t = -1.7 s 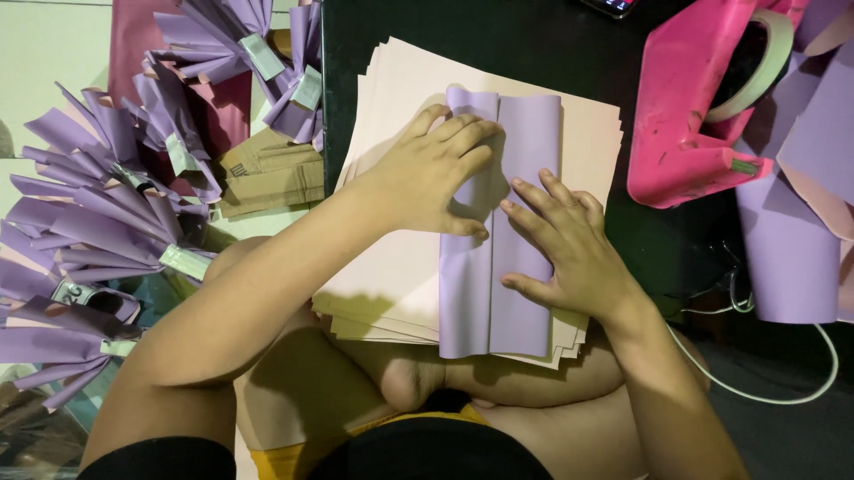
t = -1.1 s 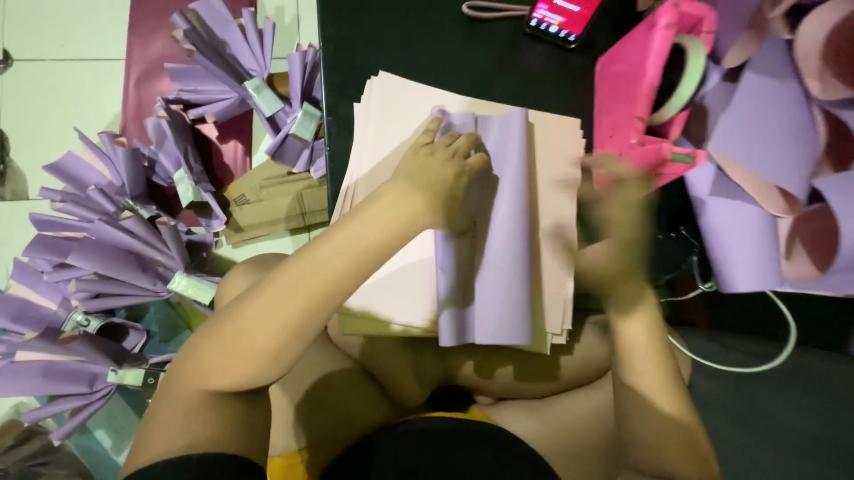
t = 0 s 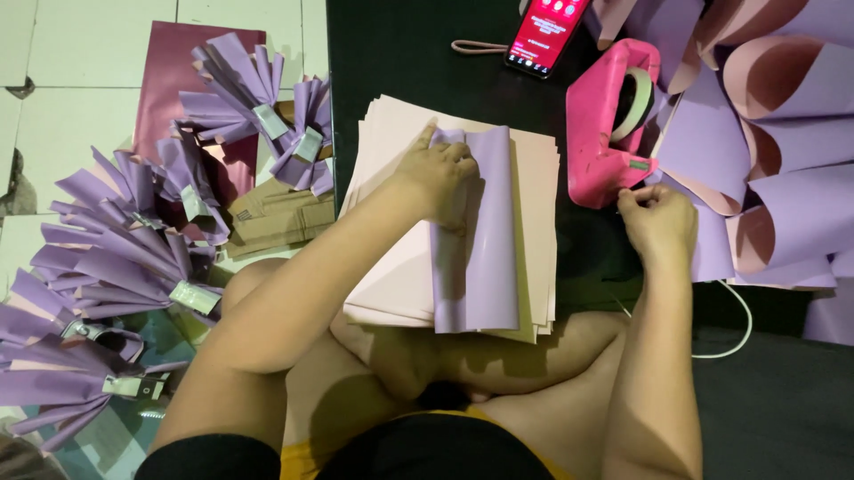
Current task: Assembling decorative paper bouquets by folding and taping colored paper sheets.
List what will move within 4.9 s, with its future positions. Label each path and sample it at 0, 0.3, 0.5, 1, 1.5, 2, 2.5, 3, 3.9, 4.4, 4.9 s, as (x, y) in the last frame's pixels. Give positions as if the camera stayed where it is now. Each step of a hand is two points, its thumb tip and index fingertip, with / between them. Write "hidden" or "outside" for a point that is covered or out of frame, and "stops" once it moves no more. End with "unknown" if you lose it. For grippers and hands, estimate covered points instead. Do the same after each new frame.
purple and pink paper sheet: (475, 229) (479, 225) (480, 225) (485, 224) (482, 221) (483, 219) (485, 216) (486, 213) stops
left hand: (466, 232)/(470, 175) (464, 225)/(473, 170) (465, 224)/(472, 170) (466, 224)/(469, 169) (466, 220)/(483, 149) (466, 219)/(489, 133) (466, 216)/(479, 155) (472, 214)/(483, 147) (470, 211)/(481, 148) (470, 213)/(479, 149) (473, 210)/(476, 154)
right hand: (624, 197)/(632, 201) (595, 201)/(597, 188) (531, 169)/(528, 150) (496, 178)/(489, 183) (495, 173)/(489, 180) (487, 169)/(489, 177) (490, 162)/(491, 175) (490, 159)/(493, 174) (492, 153)/(491, 169) (495, 154)/(496, 171) (503, 148)/(491, 172)

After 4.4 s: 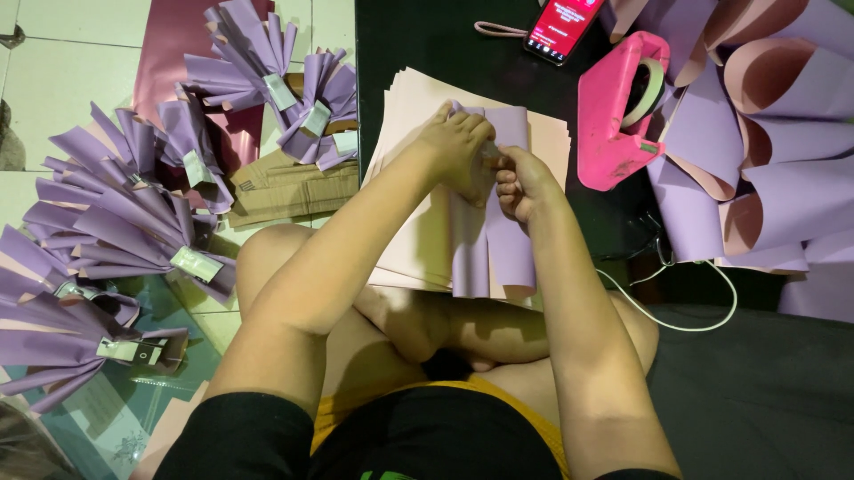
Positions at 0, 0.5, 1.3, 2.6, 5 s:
purple and pink paper sheet: (491, 200) (493, 197) (490, 195) (524, 184) hidden
purple and pink paper sheet: hidden hidden hidden (428, 158) (502, 193)
left hand: (478, 202)/(488, 140) (480, 200)/(484, 145) (486, 191)/(481, 146) (535, 208)/(506, 133) (400, 257)/(373, 225)
right hand: (504, 145)/(504, 162) (513, 140)/(500, 162) (507, 156)/(492, 149) (559, 187)/(564, 169) unknown

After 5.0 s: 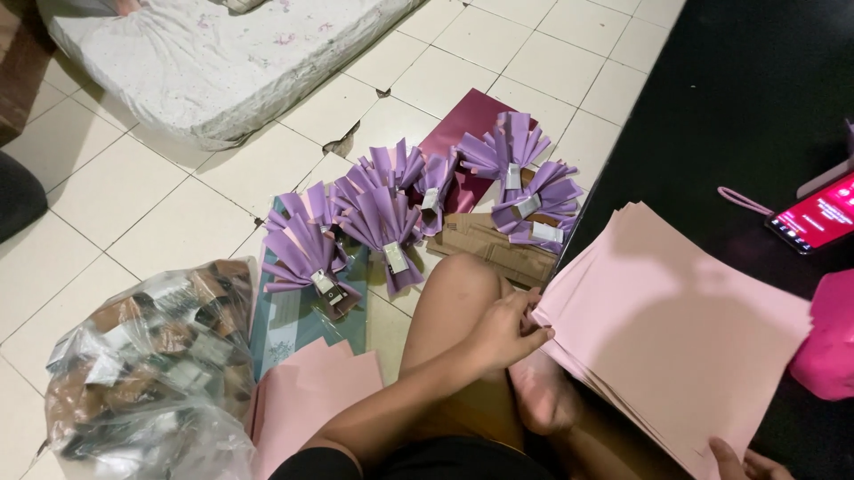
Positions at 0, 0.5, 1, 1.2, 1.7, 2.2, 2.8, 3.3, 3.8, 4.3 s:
purple and pink paper sheet: (678, 333) (688, 336) (703, 341) (707, 343) (683, 356) (673, 358) (653, 347) (649, 346) (647, 347) (642, 350)
left hand: (550, 338)/(539, 301) (552, 329)/(541, 287) (630, 442)/(654, 392) (600, 349)/(574, 297) (572, 322)/(589, 299) (627, 366)/(654, 334) (616, 374)/(638, 338) (617, 374)/(638, 340) (615, 376)/(637, 340) (624, 348)/(636, 327)

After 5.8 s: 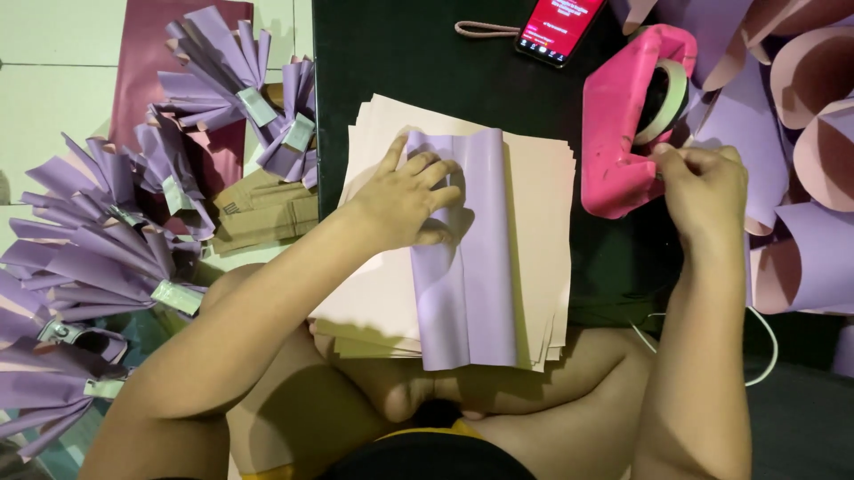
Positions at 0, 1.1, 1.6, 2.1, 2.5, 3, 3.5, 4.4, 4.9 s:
purple and pink paper sheet: (462, 248) (454, 243) (447, 243) (447, 245) (446, 245) (453, 243) (461, 244) (440, 269) (786, 331)
left hand: (437, 239)/(450, 195) (437, 236)/(448, 192) (443, 241)/(452, 191) (445, 241)/(457, 188) (443, 240)/(459, 188) (444, 237)/(462, 186) (446, 230)/(452, 157) (446, 259)/(406, 196) (440, 379)/(426, 297)
right hand: (664, 150)/(666, 160) (524, 191)/(526, 170) (484, 168)/(495, 141) (479, 170)/(487, 141) (479, 171)/(484, 143) (466, 163)/(480, 155) (467, 163)/(483, 168) (520, 273)/(560, 245) (680, 259)/(759, 222)

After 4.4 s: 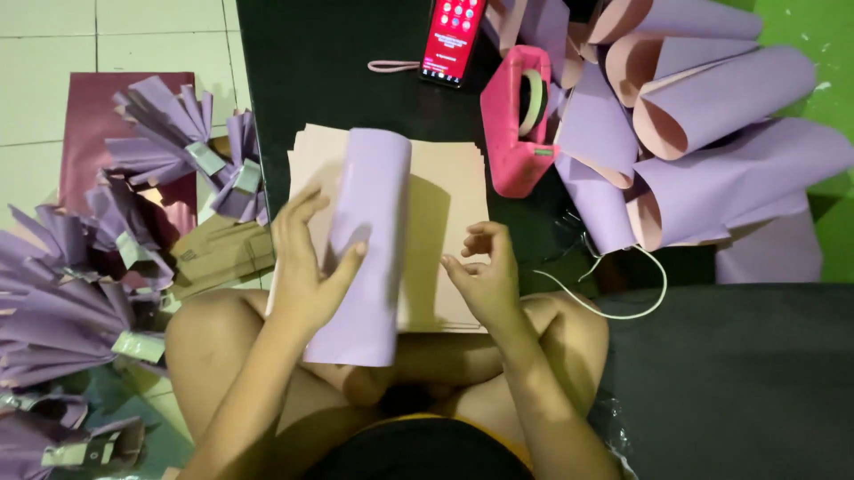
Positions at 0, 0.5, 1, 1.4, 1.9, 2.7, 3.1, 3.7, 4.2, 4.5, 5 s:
purple and pink paper sheet: (363, 247) (535, 183) (597, 159) (647, 139) stops
purple and pink paper sheet: (434, 233) (434, 233) (434, 233) (389, 241) (383, 229) (395, 246) (391, 248) (378, 252) stops
left hand: (371, 246)/(329, 198) (376, 338)/(354, 269) (293, 305)/(272, 296) (287, 319)/(283, 327) (293, 310)/(280, 333) (353, 295)/(347, 271) (355, 288)/(357, 258) (364, 293)/(357, 239) stops
right hand: (442, 258)/(470, 229) (554, 220)/(598, 182) unknown

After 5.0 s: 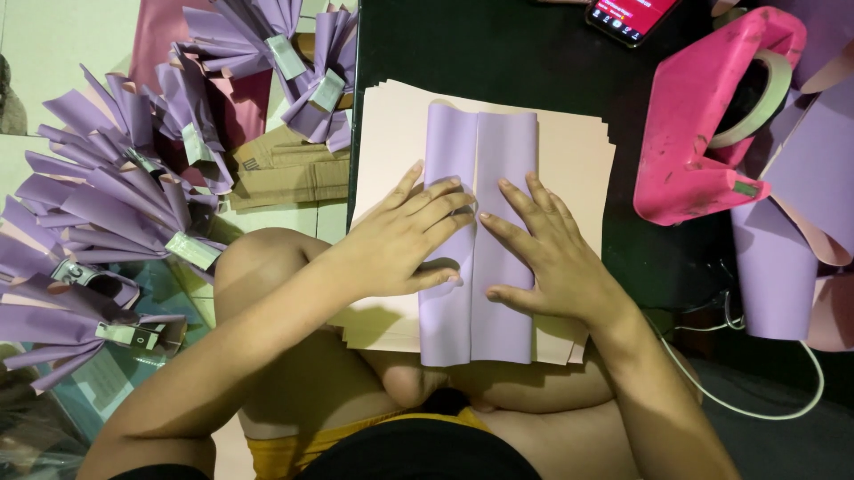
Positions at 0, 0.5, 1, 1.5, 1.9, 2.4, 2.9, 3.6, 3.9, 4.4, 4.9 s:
left hand: (460, 277)/(467, 216) (460, 282)/(463, 210) (461, 236)/(462, 178) (460, 235)/(473, 162) (459, 232)/(475, 162) (450, 228)/(472, 157) (456, 229)/(474, 161) (467, 230)/(481, 162) (463, 228)/(483, 145) (464, 229)/(487, 114) (466, 223)/(486, 119)
right hand: (482, 299)/(482, 216) (482, 299)/(481, 216) (481, 298)/(482, 216) (482, 297)/(481, 216) (718, 204)/(771, 174) (776, 155)/(759, 168) (745, 188)/(753, 193) (567, 173)/(565, 156) (516, 129)/(534, 105) (506, 141)/(515, 124) (497, 144)/(510, 134)

